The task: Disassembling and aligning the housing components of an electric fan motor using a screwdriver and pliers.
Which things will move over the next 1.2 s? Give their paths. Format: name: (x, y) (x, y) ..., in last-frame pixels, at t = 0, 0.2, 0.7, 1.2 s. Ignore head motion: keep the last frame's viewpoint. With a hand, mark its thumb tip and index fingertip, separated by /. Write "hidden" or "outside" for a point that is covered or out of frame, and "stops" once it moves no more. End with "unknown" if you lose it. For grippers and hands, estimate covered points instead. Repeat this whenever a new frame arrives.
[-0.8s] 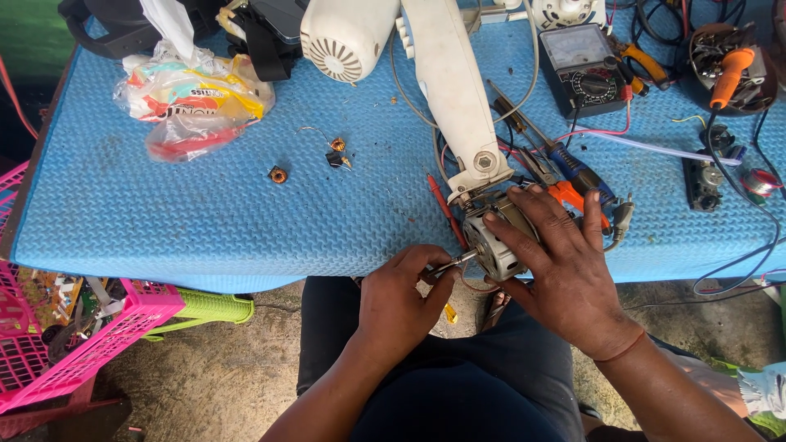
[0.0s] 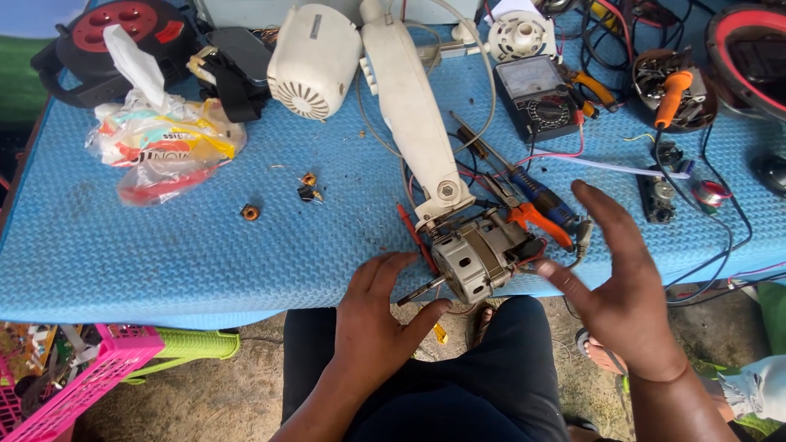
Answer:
left hand: (444, 303)/(417, 260) (470, 305)/(435, 241) (525, 318)/(505, 204) (514, 287)/(513, 207)
right hand: (540, 271)/(572, 194) (573, 244)/(583, 201) (536, 276)/(531, 273) (521, 263)/(516, 261)

